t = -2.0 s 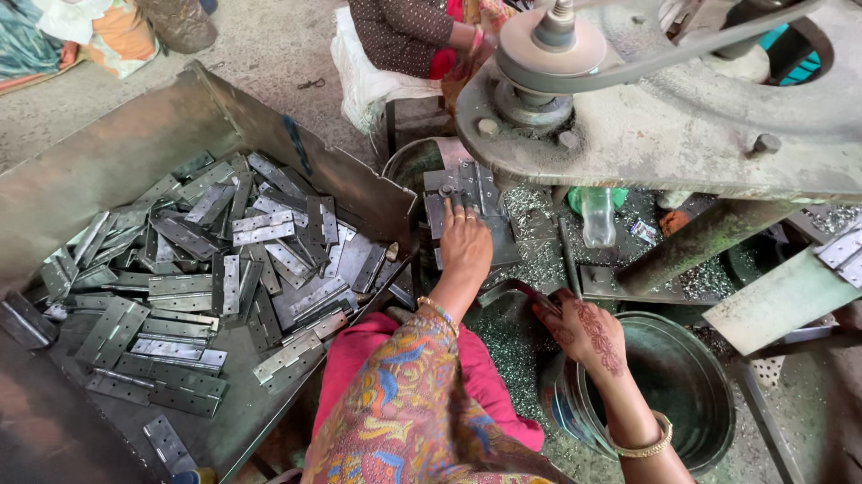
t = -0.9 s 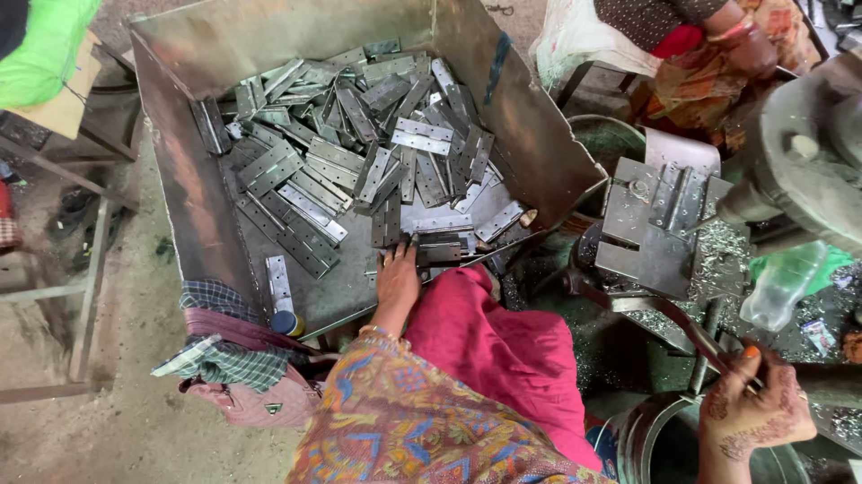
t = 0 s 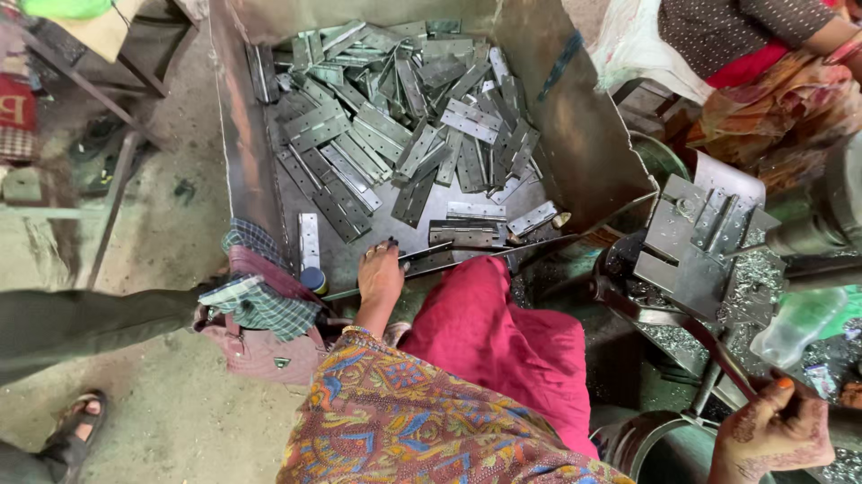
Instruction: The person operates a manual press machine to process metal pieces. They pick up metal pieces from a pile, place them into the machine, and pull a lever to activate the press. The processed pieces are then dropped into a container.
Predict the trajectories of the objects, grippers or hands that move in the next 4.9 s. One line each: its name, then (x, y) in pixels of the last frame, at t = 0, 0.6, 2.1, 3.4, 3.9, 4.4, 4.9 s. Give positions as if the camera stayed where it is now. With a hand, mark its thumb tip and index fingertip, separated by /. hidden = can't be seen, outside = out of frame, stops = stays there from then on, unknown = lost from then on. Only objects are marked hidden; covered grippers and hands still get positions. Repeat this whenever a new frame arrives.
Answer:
curved metal press lever: (706, 337) (709, 351) (698, 381) (690, 386) (698, 399) (690, 394) (686, 389)
steel hinge: (719, 221) (719, 221) (719, 221) (716, 201) (730, 207) (735, 193) (728, 187)
steel hinge: (423, 258) (461, 262) (752, 293) (736, 272) (748, 281) (756, 267) (751, 257)
left hand: (404, 267)/(395, 250) (427, 267)/(427, 258) (693, 313)/(693, 291) (699, 312)/(683, 297) (703, 312)/(697, 287) (700, 310)/(688, 291) (706, 294)/(702, 273)
right hand: (787, 397)/(769, 384) (790, 404)/(787, 396) (697, 412)/(714, 424) (688, 413)/(707, 424) (698, 426)/(709, 436) (690, 423)/(704, 433) (686, 419)/(700, 426)

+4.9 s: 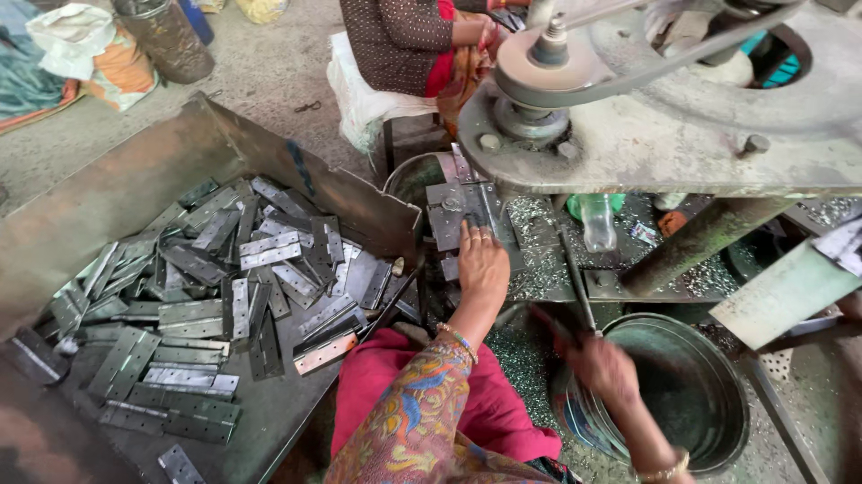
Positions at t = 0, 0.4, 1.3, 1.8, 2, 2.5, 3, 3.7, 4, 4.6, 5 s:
curved metal press lever: (547, 320) (538, 308) (541, 300) (539, 299) (540, 293) (538, 300) (541, 300) (544, 311) (549, 321) (552, 322) (548, 310)
steel hinge: (481, 215) (476, 208) (507, 249) (493, 247) (495, 251) (497, 257) (497, 258) (492, 249) (485, 227) (484, 215) (487, 216)
left hand: (497, 249)/(488, 235) (483, 237)/(474, 228) (507, 270)/(514, 257) (505, 272)/(496, 253) (512, 286)/(505, 262) (516, 280)/(486, 248) (530, 280)/(492, 247) (496, 274)/(486, 262) (507, 257)/(487, 245) (498, 249)/(490, 238) (497, 256)/(488, 238)
right hand: (559, 344)/(576, 338) (555, 329)/(574, 327) (557, 304)/(573, 296) (557, 306)/(573, 297) (558, 310)/(572, 290) (554, 313)/(571, 302) (547, 309)/(567, 303) (557, 333)/(580, 333) (561, 343)/(577, 332) (565, 346)/(583, 336) (558, 336)/(578, 334)

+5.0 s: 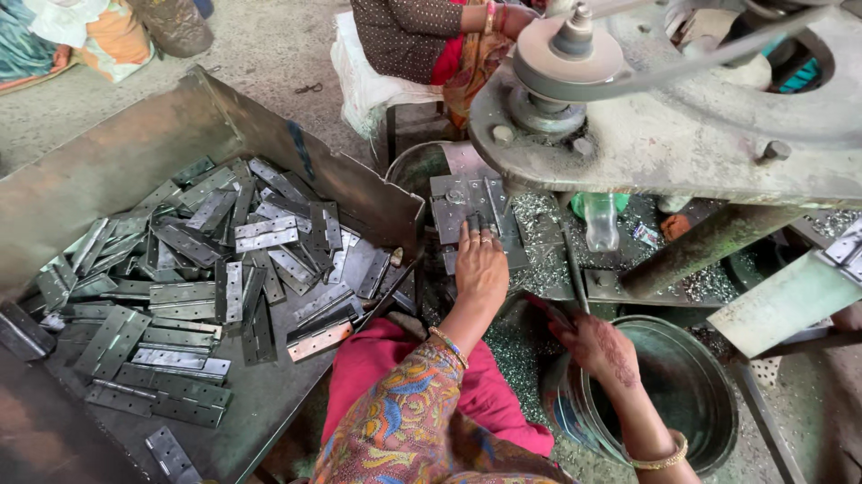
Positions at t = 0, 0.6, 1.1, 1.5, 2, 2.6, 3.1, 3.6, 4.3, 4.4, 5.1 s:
curved metal press lever: (544, 307) (549, 317) (544, 309) (542, 320) (530, 288) (525, 288) (537, 280) (550, 304) (550, 322) (549, 321) (555, 326)
steel hinge: (489, 208) (484, 192) (482, 197) (486, 193) (486, 193) (486, 193) (486, 193) (486, 193) (480, 174) stops
steel hinge: (319, 337) (319, 337) (319, 337) (319, 337) (322, 334) (334, 329) (492, 247) (516, 249) (494, 225) stops
left hand: (498, 250)/(489, 231) (491, 220)/(480, 205) (489, 233)/(479, 218) (467, 245)/(461, 223) (328, 344)/(307, 319) (315, 340)/(317, 336) (473, 250)/(460, 222) (532, 289)/(508, 253) (505, 252)/(493, 237) (503, 255)/(491, 240) (507, 264)/(490, 245)
right hand: (553, 334)/(572, 332) (562, 335)/(570, 319) (553, 330)/(575, 330) (560, 344)/(571, 336) (548, 272)/(573, 279) (547, 283)/(568, 276) (554, 276)/(572, 275) (565, 330)/(583, 322) (555, 340)/(575, 339) stops

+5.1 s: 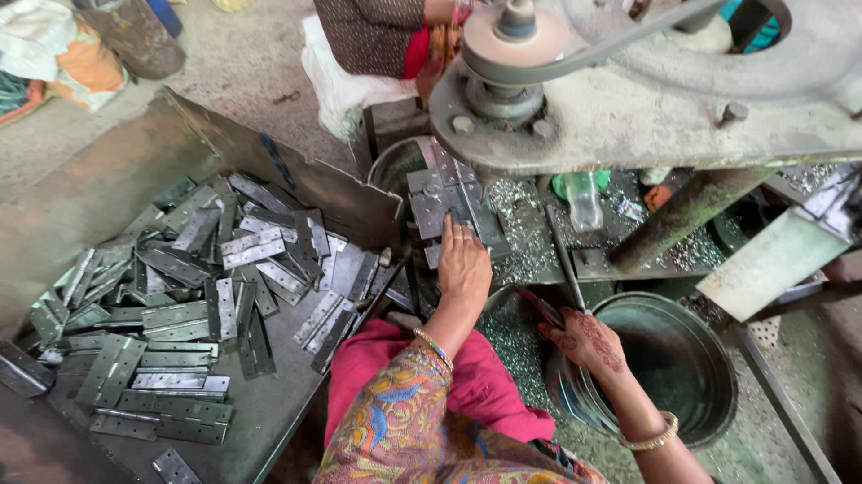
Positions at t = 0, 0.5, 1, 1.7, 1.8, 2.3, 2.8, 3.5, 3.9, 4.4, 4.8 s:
curved metal press lever: (539, 304) (538, 309) (533, 307) (521, 287) (516, 281) (522, 290) (520, 282) (527, 297) (537, 307) (533, 314) (520, 290)
steel hinge: (470, 212) (472, 210) (463, 193) (454, 184) (459, 201) (480, 213) (476, 246) (471, 232) (472, 221) (462, 211) (456, 197)
left hand: (484, 249)/(466, 232) (486, 248)/(468, 230) (471, 226)/(461, 219) (462, 211)/(449, 195) (473, 238)/(456, 216) (498, 224)/(499, 211) (485, 272)/(472, 248) (490, 250)/(464, 226) (474, 247)/(465, 230) (478, 242)/(460, 228) (470, 224)/(460, 216)
right hand: (541, 322)/(561, 318) (543, 332)/(559, 328) (537, 334)/(554, 326) (536, 300)/(552, 286) (532, 281)/(546, 263) (541, 269)/(550, 261) (535, 272)/(548, 266) (534, 316)/(556, 318) (541, 333)/(559, 330) (540, 336)/(556, 327) (531, 314)/(551, 306)

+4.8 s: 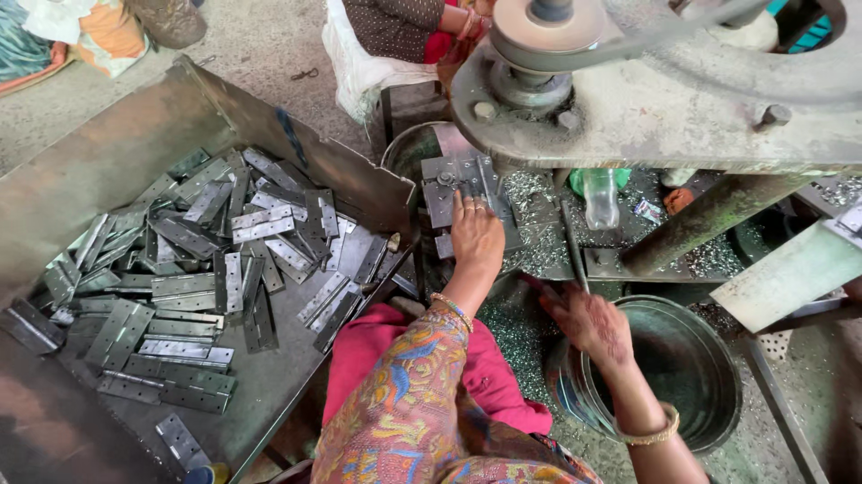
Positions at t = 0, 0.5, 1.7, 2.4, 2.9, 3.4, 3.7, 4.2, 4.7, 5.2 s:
curved metal press lever: (537, 285) (540, 274) (527, 271) (531, 271) (534, 269) (543, 267) (542, 266) (552, 292) (555, 291) (556, 310)
steel hinge: (480, 187) (484, 176) (486, 176) (486, 176) (486, 176) (486, 176) (486, 176) (486, 170) (485, 165) hidden
dark steel hinge: (338, 320) (338, 320) (345, 304) (311, 333) (364, 246) (507, 230) (506, 219) (504, 224) (504, 218) (499, 207)
left hand: (493, 215)/(483, 207) (493, 209)/(482, 198) (356, 315)/(331, 296) (307, 326)/(291, 326) (356, 266)/(348, 255) (526, 270)/(522, 238) (502, 255)/(498, 244) (505, 253)/(496, 239) (502, 249)/(495, 239) (514, 239)/(495, 220)
right hand: (548, 310)/(567, 304) (552, 294)/(571, 289) (548, 251)/(563, 248) (547, 257)/(563, 251) (548, 257)/(564, 256) (556, 259)/(572, 255) (556, 274)/(574, 265) (558, 316)/(582, 309) (558, 313)/(581, 305) (559, 328)/(579, 326)

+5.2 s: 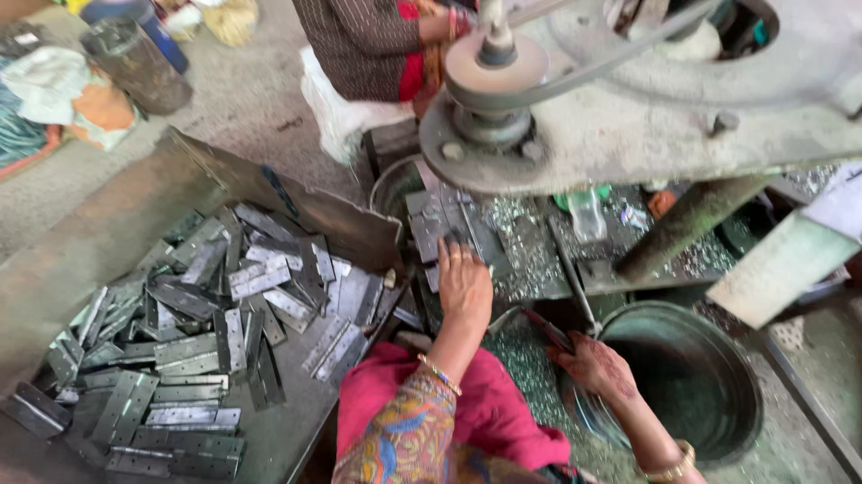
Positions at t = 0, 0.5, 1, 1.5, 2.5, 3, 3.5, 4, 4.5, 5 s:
curved metal press lever: (543, 324) (539, 320) (539, 319) (543, 324) (523, 292) (521, 292) (530, 311) (528, 298) (526, 309) (521, 300)
dark steel hinge: (469, 234) (463, 227) (461, 217) (463, 203) (478, 246) (474, 249) (459, 228) (465, 238) (465, 251) (464, 253)
left hand: (490, 261)/(470, 245) (476, 250)/(463, 236) (469, 251)/(460, 240) (463, 225)/(453, 209) (488, 264)/(483, 250) (494, 271)/(470, 248) (477, 249)/(455, 227) (474, 248)/(457, 233) (479, 292)/(460, 262) (467, 289)/(461, 278)
right hand: (548, 342)/(567, 336) (543, 339)/(563, 329) (546, 349)/(563, 333) (553, 350)/(566, 343) (538, 276)/(551, 274) (530, 285)/(547, 281) (544, 321)/(561, 315) (548, 331)/(564, 320) (549, 331)/(559, 324) (544, 329)/(553, 313)

